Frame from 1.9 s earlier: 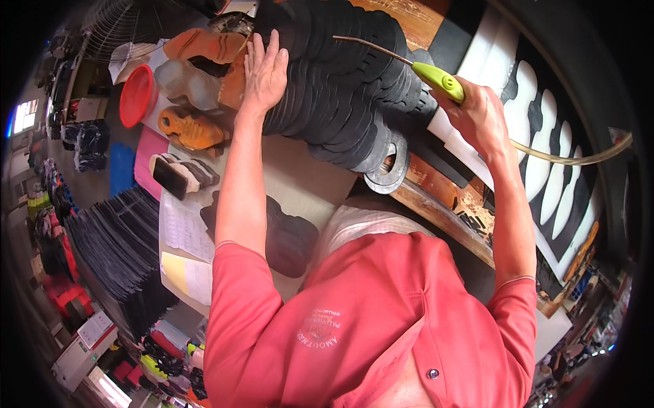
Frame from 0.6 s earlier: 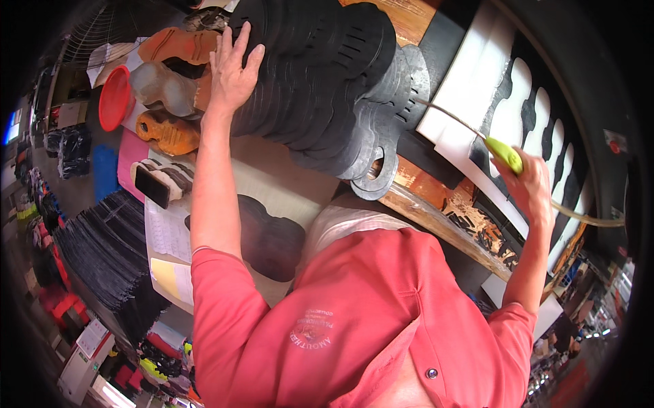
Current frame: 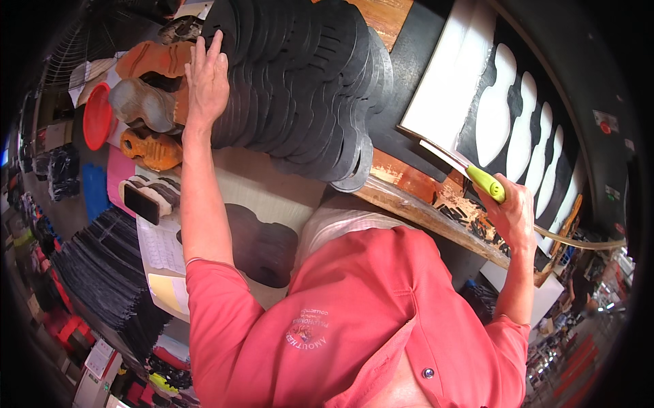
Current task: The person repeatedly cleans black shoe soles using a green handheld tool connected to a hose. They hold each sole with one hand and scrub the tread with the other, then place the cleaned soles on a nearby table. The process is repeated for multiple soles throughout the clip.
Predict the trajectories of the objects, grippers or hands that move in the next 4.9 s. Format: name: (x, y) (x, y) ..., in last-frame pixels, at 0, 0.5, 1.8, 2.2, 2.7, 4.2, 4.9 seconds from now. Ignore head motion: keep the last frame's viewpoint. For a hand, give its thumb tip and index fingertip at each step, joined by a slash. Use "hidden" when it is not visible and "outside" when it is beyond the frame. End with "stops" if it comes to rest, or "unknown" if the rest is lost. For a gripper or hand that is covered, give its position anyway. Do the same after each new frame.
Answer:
green air blow gun with hose: (485, 184) (433, 190) outside stops
stack of black shoe soles: (296, 92) (294, 92) (287, 89) (297, 91) (301, 87) (325, 63) (323, 74)
left hand: (221, 56)/(219, 32) (219, 62)/(217, 33) (221, 61)/(193, 61) (244, 53)/(224, 54) (267, 53)/(262, 48) (317, 93)/(304, 19) (330, 96)/(320, 17)
right hand: (481, 190)/(491, 188) (434, 197)/(441, 188) (412, 74)/(427, 52) (371, 51)/(399, 44) (318, 45)/(331, 47) (411, 24)/(398, 15) (431, 18)/(406, 2)

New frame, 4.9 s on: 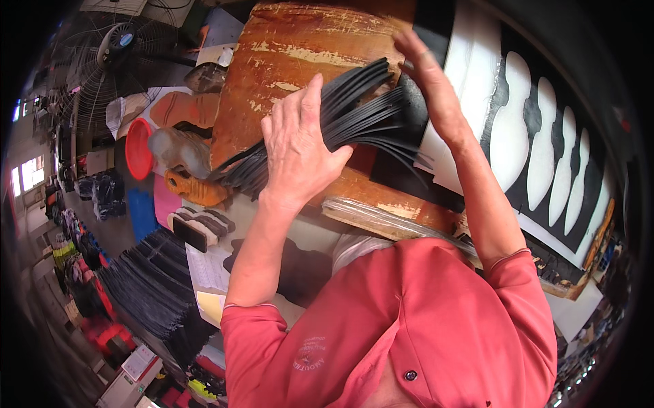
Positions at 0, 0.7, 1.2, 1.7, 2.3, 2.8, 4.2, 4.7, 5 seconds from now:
stack of black shoe soles: (332, 128) (333, 129) (327, 129) (264, 105) (333, 189) (390, 219) (386, 144) (386, 152) (378, 152)
left hand: (343, 144)/(317, 74) (353, 146)/(328, 80) (346, 138)/(321, 90) (272, 109)/(246, 69) (177, 204)/(216, 153) (353, 243)/(362, 159) (399, 203)/(377, 136) (377, 201)/(363, 138) (391, 203)/(373, 133)
right hand: (423, 53)/(403, 31) (384, 121)/(355, 70) (352, 115)/(312, 74) (401, 212)/(462, 86) (415, 230)/(357, 168) (419, 231)/(366, 194) (401, 208)/(393, 193) (398, 206)/(396, 189) (419, 193)/(406, 188)

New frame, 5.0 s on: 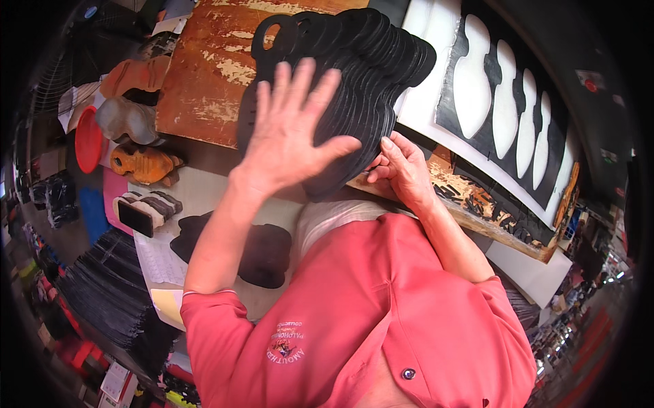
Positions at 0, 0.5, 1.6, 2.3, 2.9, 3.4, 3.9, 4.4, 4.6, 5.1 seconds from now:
green air blow gun with hose: hidden hidden outside (466, 139) (474, 138) (481, 160) (483, 168) (480, 168) (488, 159) (446, 142)
stack of black shoe soles: (337, 92) (328, 82) (326, 91) (314, 85) (311, 84) (314, 85) (313, 80) (309, 79) (308, 77) (299, 77)
left hand: (354, 145)/(332, 72) (346, 136)/(326, 76) (253, 52)/(281, 30) (254, 78)/(230, 52) (263, 79)/(264, 51) (336, 127)/(320, 72) (342, 139)/(325, 72) (341, 137)/(327, 68) (335, 132)/(317, 65) (255, 83)/(226, 50)
right hand: (383, 138)/(366, 137) (414, 145)/(411, 144) (484, 95)/(492, 86) (467, 142)/(474, 133) (473, 145)/(481, 142) (479, 155)/(486, 153) (479, 165)/(487, 162) (477, 168)/(483, 163) (480, 162)/(488, 160) (452, 148)/(455, 139)

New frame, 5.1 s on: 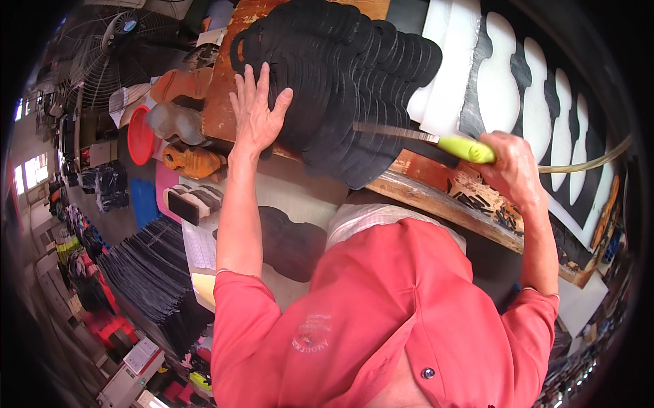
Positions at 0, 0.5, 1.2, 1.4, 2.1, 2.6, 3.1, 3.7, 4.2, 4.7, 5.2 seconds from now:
green air blow gun with hose: (466, 150) (429, 60) (474, 107) (504, 113) (498, 170) (437, 144) (415, 52) (459, 114) (501, 161) (495, 31) outside
stack of black shoe soles: (332, 87) (329, 93) (335, 89) (341, 93) (335, 87) (339, 89) (333, 88) (341, 92) (337, 92) (345, 89) (343, 92)
left hand: (290, 93)/(262, 63) (256, 69)/(251, 50) (260, 67)/(253, 47) (266, 65)/(256, 44) (287, 67)/(266, 43) (267, 62)/(259, 43) (268, 69)/(268, 48) (282, 54)/(262, 36) (286, 57)/(264, 39) (290, 52)/(276, 39) (281, 54)/(278, 45)
right hand: (480, 156)/(482, 147) (434, 78)/(443, 75) (481, 114)/(486, 108) (499, 121)/(503, 117) (505, 173)/(513, 165) (454, 155)/(456, 145) (424, 62)/(434, 60) (465, 117)/(471, 111) (509, 166)/(517, 162) (496, 41)/(509, 37) (398, 142)/(400, 138)

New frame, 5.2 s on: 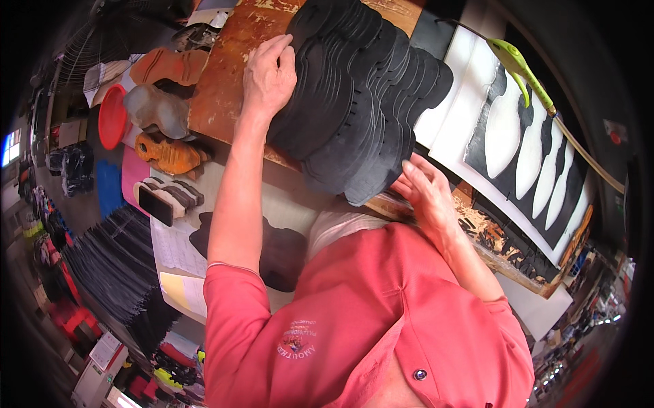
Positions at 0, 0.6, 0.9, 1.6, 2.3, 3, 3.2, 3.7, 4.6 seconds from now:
stack of black shoe soles: (353, 102) (330, 87) (327, 82) (325, 75) (314, 86) (303, 96) (297, 100) (294, 105) (316, 85)
left hand: (292, 48)/(289, 37) (312, 57)/(286, 35) (315, 93)/(316, 65) (307, 105)/(308, 39) (287, 121)/(280, 47) (281, 127)/(265, 58) (271, 134)/(241, 69) (264, 144)/(235, 88) (283, 127)/(237, 71)
right hand: (403, 163)/(398, 155) (332, 84)/(332, 74) (372, 120)/(354, 78) (389, 105)/(428, 40) (374, 82)/(362, 3) (347, 102)/(319, 39) (345, 97)/(318, 38) (337, 99)/(313, 53) (343, 98)/(308, 44)

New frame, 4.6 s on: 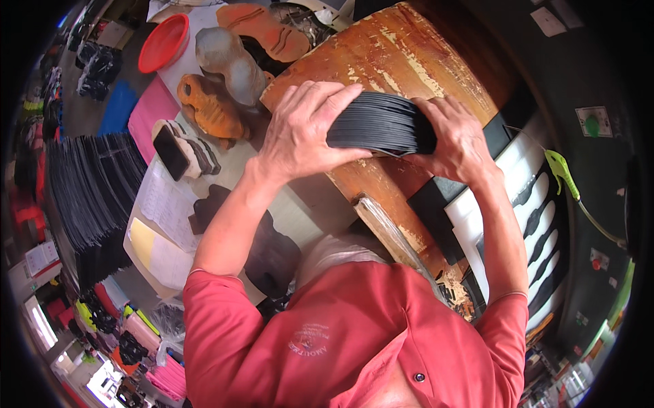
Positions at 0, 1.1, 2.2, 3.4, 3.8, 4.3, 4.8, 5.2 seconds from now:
stack of black shoe soles: (380, 124) (424, 90) (253, 220) (249, 222) (244, 233) (239, 238) (234, 251) (217, 292)
flat black shoe sole: (255, 243) (255, 243) (247, 251) (226, 286) stops
left hand: (359, 153)/(359, 85) (390, 188)/(350, 125) (210, 252)/(203, 252) (244, 226)/(243, 220) (243, 235)/(232, 227) (245, 240)/(228, 231) (225, 245)/(223, 230) (204, 282)/(215, 258)
right hand: (414, 154)/(415, 97) (411, 155)/(419, 91) (233, 268)/(239, 257) (256, 210)/(270, 204) (250, 227)/(259, 212) (254, 228)/(255, 213) (239, 230)/(245, 221) (244, 307)/(228, 264)

